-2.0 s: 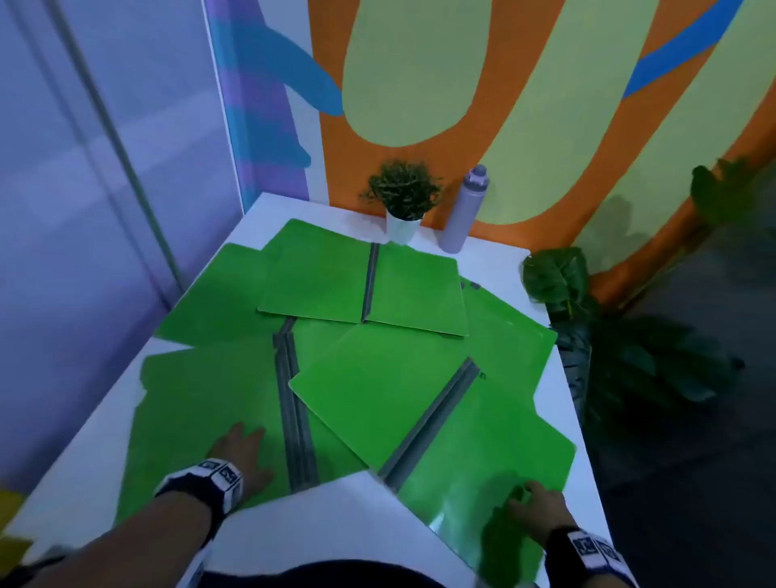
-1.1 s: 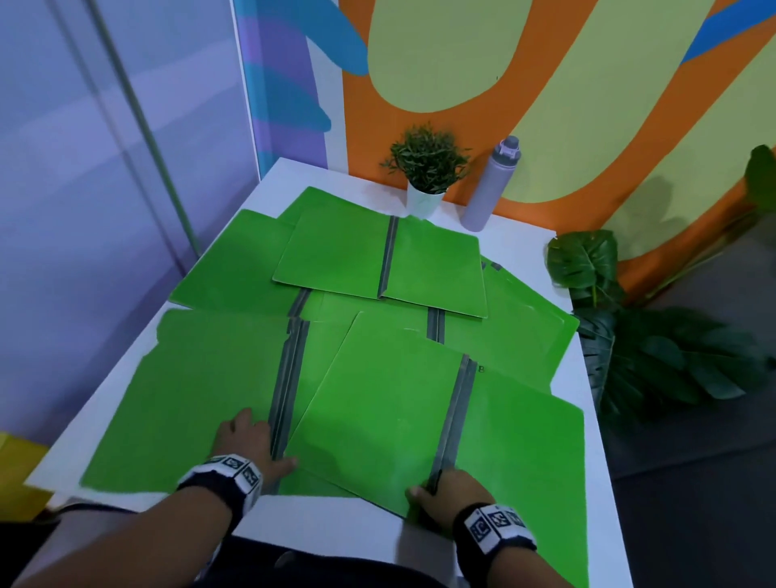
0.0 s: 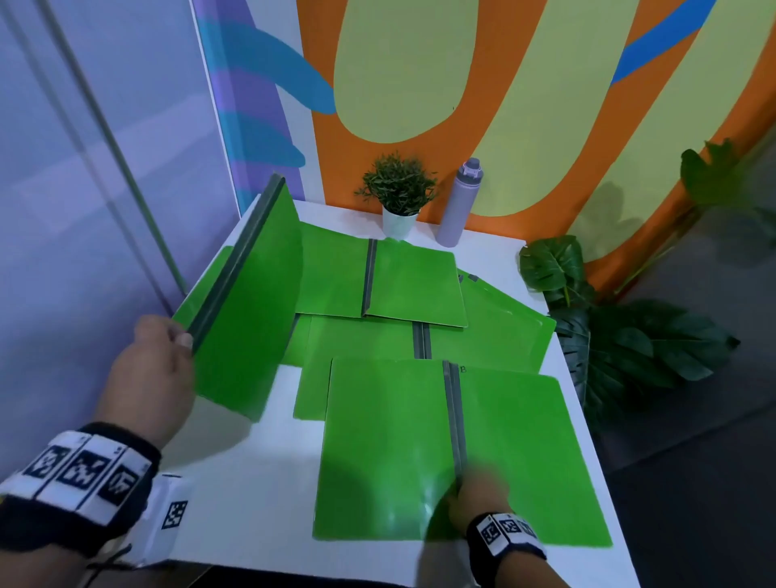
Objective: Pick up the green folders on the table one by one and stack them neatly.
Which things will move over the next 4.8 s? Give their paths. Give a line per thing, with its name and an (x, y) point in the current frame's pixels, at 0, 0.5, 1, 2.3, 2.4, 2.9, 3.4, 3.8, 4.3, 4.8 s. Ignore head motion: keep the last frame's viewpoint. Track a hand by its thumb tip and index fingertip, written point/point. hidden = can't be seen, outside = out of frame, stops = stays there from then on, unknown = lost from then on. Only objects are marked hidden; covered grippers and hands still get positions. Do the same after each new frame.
green folder with grey spine: (249, 309) (317, 369) (350, 422) (254, 240) (253, 249) (308, 296) hidden hidden hidden hidden
green folder with grey spine: (456, 451) (457, 417) (367, 367) (290, 351) (293, 361) (336, 411) (426, 447) (456, 447) (470, 446) (463, 446)
green folder with grey spine: (422, 344) (422, 344) (422, 344) (425, 348) (428, 354) (453, 402) (336, 443) (359, 447) (327, 441) (319, 426)
left hand: (181, 335)/(179, 339) (238, 403)/(242, 372) (329, 375)/(317, 382) (222, 367)/(222, 351) (217, 373)/(220, 361) (261, 399)/(258, 393) (326, 425)/(314, 432) (353, 444)/(313, 410) (232, 459)/(235, 414) (343, 483)/(339, 474)
right hand: (449, 491)/(462, 477) (510, 422)/(508, 433) (402, 430)/(393, 424) (412, 395)/(416, 358) (419, 408)/(415, 370) (434, 436)/(431, 421) (492, 430)/(495, 410) (517, 432)/(527, 422) (532, 432)/(532, 424) (520, 427)/(523, 419)

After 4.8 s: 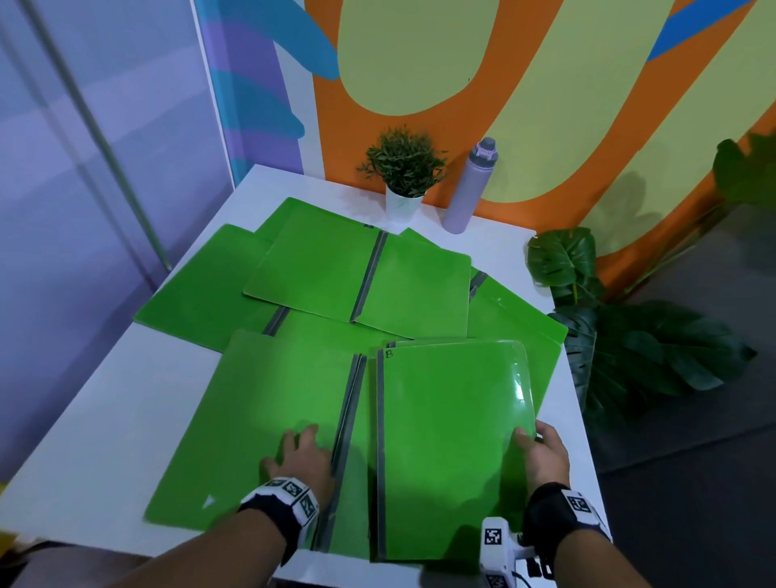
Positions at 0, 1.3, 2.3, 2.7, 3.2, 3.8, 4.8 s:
green folder with grey spine: (455, 449) (391, 353) (238, 338) (242, 328) (306, 418) hidden hidden
green folder with grey spine: (297, 430) (274, 310) hidden hidden hidden hidden hidden
green folder with grey spine: (367, 276) hidden (358, 266) (379, 259) (340, 326) (281, 335) (347, 406)
green folder with grey spine: hidden hidden (452, 317) (452, 317) (452, 317) (444, 315) (485, 399)
left hand: (326, 482)/(322, 472) (208, 349)/(219, 339) (171, 360)/(162, 341) (175, 351)/(164, 337) (274, 372)/(270, 370) (237, 379)/(212, 352) (290, 438)/(279, 396)
right hand: (517, 434)/(521, 425) (468, 390)/(465, 375) (391, 340)/(397, 304) (435, 317)/(433, 299) (392, 386)/(375, 363) (410, 350)/(421, 332) (412, 405)/(427, 390)

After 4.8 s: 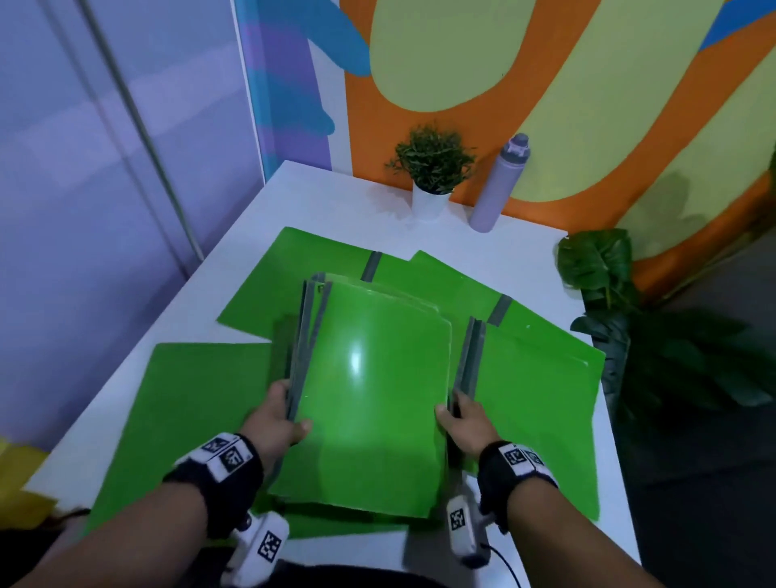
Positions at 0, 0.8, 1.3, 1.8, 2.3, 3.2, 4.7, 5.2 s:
green folder with grey spine: (367, 398) (440, 422) (440, 405) (440, 400) (415, 360) (318, 350) hidden hidden
green folder with grey spine: (212, 418) (265, 437) (256, 434) (244, 425) (313, 304) hidden hidden hidden
green folder with grey spine: (509, 400) (559, 397) (559, 397) (559, 397) (559, 397) (468, 392) (381, 367) (457, 397)
left hand: (310, 427)/(300, 386) (265, 437)/(257, 435) (257, 453)/(252, 452) (239, 429)/(243, 411) (264, 347)/(284, 314) (252, 381)/(233, 358) (340, 397)/(319, 367) (376, 379)/(369, 355)
right hand: (432, 403)/(448, 388) (510, 419)/(524, 401) (510, 404)/(523, 386) (508, 401)/(522, 382) (482, 378)/(485, 367) (448, 475)/(438, 408) (448, 390)/(446, 362) (522, 409)/(533, 398)

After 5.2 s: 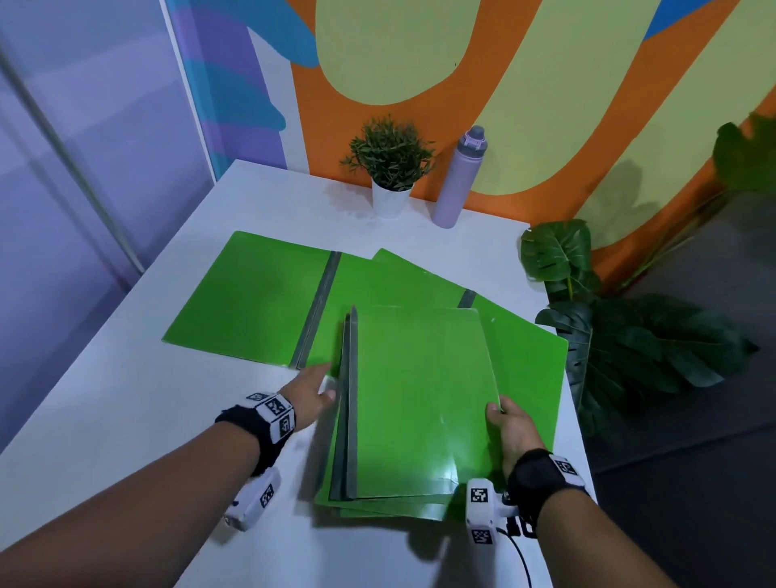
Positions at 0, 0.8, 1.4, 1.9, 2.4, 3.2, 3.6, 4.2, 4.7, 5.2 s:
green folder with grey spine: (422, 402) (405, 408) (395, 421) (410, 418) hidden hidden hidden hidden hidden hidden
green folder with grey spine: (313, 309) (252, 383) (252, 389) (271, 321) (359, 411) (282, 390) (277, 390) (304, 402) (313, 393) hidden
green folder with grey spine: (509, 339) (509, 339) (509, 339) (509, 339) (509, 339) (430, 346) (465, 333) (315, 292) (294, 291) (302, 403)
left hand: (335, 392)/(329, 365) (253, 461)/(226, 462) (267, 466)/(220, 452) (185, 319)/(182, 317) (261, 446)/(261, 424) (224, 405)/(199, 396) (226, 398)/(198, 393) (271, 417)/(276, 422) (250, 390)/(268, 415) (295, 422)/(259, 419)
right hand: (487, 411)/(498, 398) (465, 415)/(478, 407) (453, 420)/(477, 407) (465, 424)/(490, 407) (427, 389)/(436, 403) (411, 410)/(425, 361) (459, 385)/(442, 348) (429, 356)/(421, 299) (423, 348)/(389, 310) (380, 444)/(348, 425)

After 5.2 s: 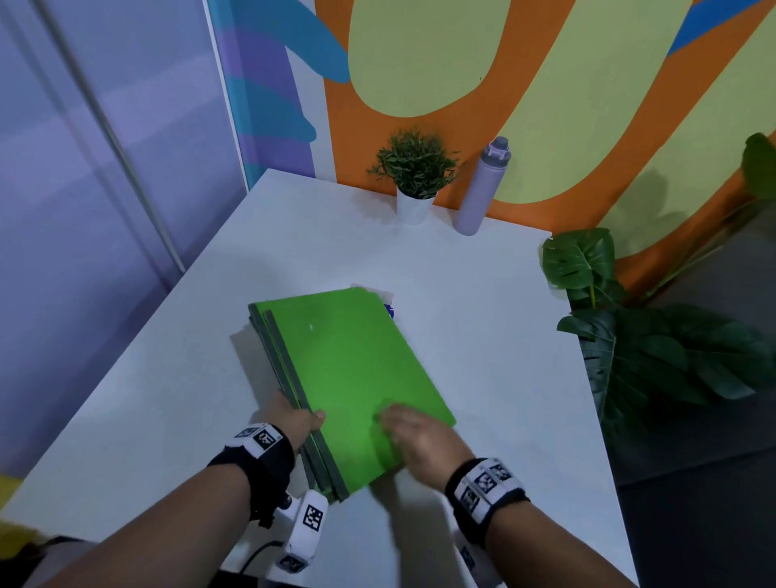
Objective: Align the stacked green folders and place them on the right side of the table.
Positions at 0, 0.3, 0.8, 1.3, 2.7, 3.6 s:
green folder with grey spine: (352, 382) (417, 354) (424, 366) (432, 370) (385, 318) (439, 280)
left hand: (326, 414)/(291, 411) (328, 388)/(326, 353) (346, 304)/(321, 286) (311, 269)/(316, 277) (323, 345)/(312, 368) (276, 415)/(258, 387)
right hand: (406, 439)/(376, 418) (459, 367)/(461, 342) (478, 322)/(488, 296) (499, 303)/(487, 298) (423, 359)/(419, 342) (456, 336)/(451, 338)

